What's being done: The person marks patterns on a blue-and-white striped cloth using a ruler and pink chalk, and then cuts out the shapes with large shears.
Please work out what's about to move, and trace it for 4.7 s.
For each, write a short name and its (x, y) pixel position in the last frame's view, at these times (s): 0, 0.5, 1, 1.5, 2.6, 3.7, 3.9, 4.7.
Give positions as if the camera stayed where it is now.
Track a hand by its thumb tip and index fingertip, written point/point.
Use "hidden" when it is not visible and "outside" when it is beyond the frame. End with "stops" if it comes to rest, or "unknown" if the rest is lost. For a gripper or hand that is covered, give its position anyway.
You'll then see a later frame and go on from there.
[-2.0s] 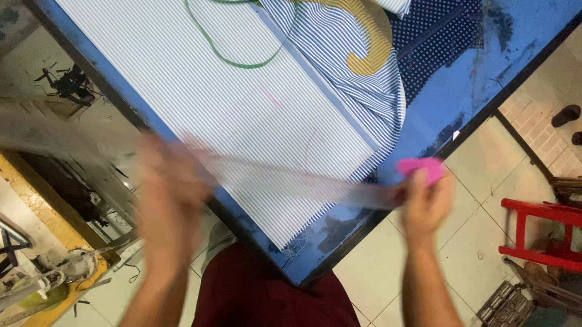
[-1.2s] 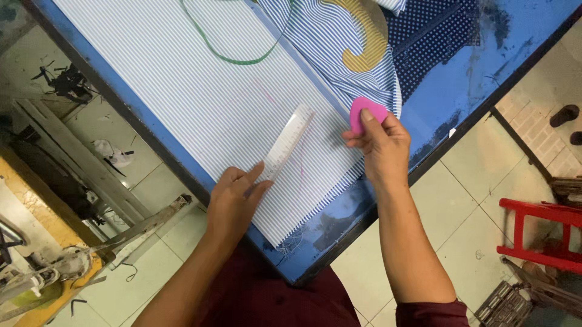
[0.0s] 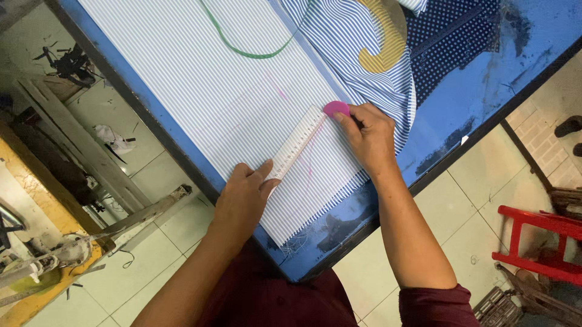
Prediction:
pink tailor's chalk: (336, 110) (363, 122) (321, 97) (296, 78) (388, 112) (344, 110) (344, 109) (322, 95)
long clear ruler: (286, 155) (231, 112) (241, 118) (242, 114) hidden (221, 44) (220, 43) (218, 34)
left hand: (276, 181)/(268, 166) (222, 144)/(215, 124) (223, 141)/(221, 122) (221, 139)/(220, 121) unknown
right hand: (336, 113)/(338, 112) (363, 127)/(366, 131) (320, 102)/(322, 107) (297, 81)/(299, 82) (388, 112)/(385, 113) (341, 110)/(341, 108) (341, 109)/(340, 107) (319, 95)/(318, 94)

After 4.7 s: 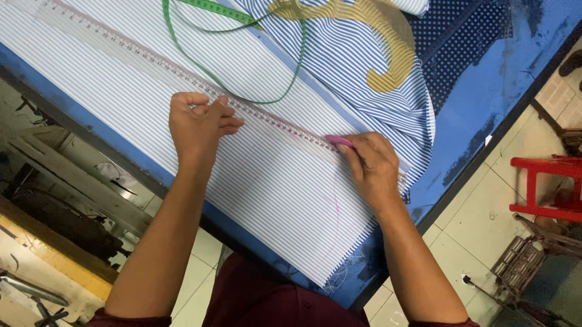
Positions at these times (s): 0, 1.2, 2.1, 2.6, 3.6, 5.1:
pink tailor's chalk: (339, 141) (274, 98) (310, 125) (292, 103) (347, 257) outside
long clear ruler: (216, 98) (208, 125) (263, 101) (264, 102) (228, 213) (316, 260)
left hand: (223, 96)/(206, 99) (217, 125)/(202, 122) (278, 110)/(260, 105) (277, 112)/(262, 108) (229, 209)/(208, 198) (327, 184)/(338, 157)
right hand: (336, 141)/(335, 140) (277, 103)/(277, 94) (310, 131)/(313, 130) (294, 111)/(299, 109) (348, 262)/(346, 258) outside

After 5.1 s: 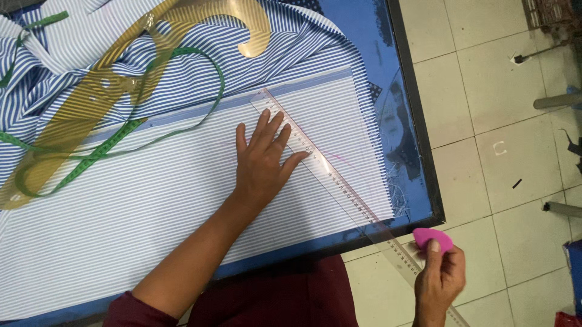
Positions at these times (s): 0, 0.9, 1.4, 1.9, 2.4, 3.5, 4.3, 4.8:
pink tailor's chalk: (433, 240) (297, 112) (427, 218) (436, 254) (398, 196) (181, 223) stops
long clear ruler: (359, 211) (285, 125) (356, 212) (357, 207) (326, 174) (129, 249) (160, 246) (160, 246)
pale striped fabric scrap: (86, 32) (86, 32) (86, 32) (86, 32) (86, 32) (86, 32) outside outside
left hand: (306, 154)/(289, 130) (303, 155)/(290, 127) (305, 151)/(286, 131) (304, 172)/(283, 129) (311, 243)/(297, 228) (139, 260)/(143, 267) (69, 174)/(72, 180) outside
right hand: (436, 242)/(433, 239) (300, 116)/(302, 115) (426, 221)/(422, 219) (439, 256)/(431, 253) (399, 202)/(395, 199) (184, 222)/(188, 206) (104, 1)/outside (80, 24)/(58, 6)

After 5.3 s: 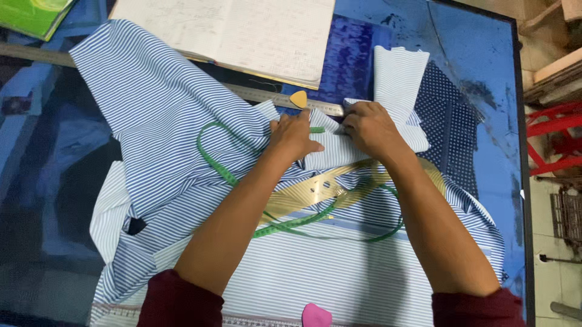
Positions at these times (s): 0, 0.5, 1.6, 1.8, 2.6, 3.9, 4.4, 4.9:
large tailor's shears: hidden (311, 143) (461, 80) (479, 79) outside outside outside outside
pale striped fabric scrap: (364, 141) (368, 147) (368, 158) (368, 158) (368, 158) hidden hidden hidden
left hand: (321, 147)/(306, 114) (324, 177)/(323, 176) (307, 183)/(322, 172) (309, 177)/(319, 166) outside outside outside outside
right hand: (346, 130)/(345, 125) (350, 136)/(356, 139) (511, 57)/(516, 58) outside outside outside outside outside

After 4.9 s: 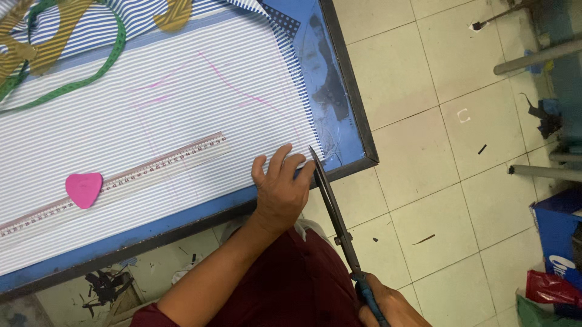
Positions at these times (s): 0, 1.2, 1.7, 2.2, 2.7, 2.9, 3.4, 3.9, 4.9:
large tailor's shears: (346, 242) (344, 233) (345, 231) (341, 216) (349, 216) (342, 201) (351, 197) (365, 187) (371, 180)
right hand: (363, 307)/(352, 280) (363, 300)/(350, 278) (369, 295)/(353, 277) (358, 277)/(348, 261) (365, 272)/(354, 257) (358, 256)/(349, 245) (372, 251)/(363, 235) (403, 237)/(387, 228) (405, 234)/(395, 226)

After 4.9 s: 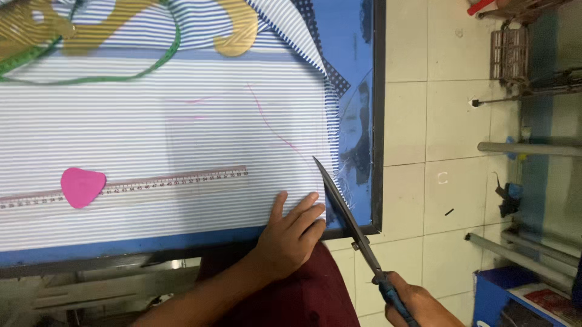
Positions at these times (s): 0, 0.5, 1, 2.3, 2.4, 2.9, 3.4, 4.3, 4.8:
large tailor's shears: (362, 243) (372, 241) (355, 228) (360, 200) (359, 199) (370, 192) (364, 185) (343, 194) (328, 196)
left hand: (317, 224)/(320, 226) (321, 220)/(319, 209) (319, 190)/(281, 147) (322, 192)/(278, 146) (322, 193)/(278, 146) (321, 192)/(278, 145) (322, 190)/(279, 143) (300, 177)/(265, 137) (264, 143)/(244, 107)
right hand: (382, 308)/(374, 295) (403, 300)/(389, 286) (386, 284)/(367, 271) (398, 250)/(397, 249) (397, 248)/(396, 246) (415, 235)/(412, 235) (403, 228)/(397, 224) (378, 245)/(364, 244) (356, 248)/(348, 250)

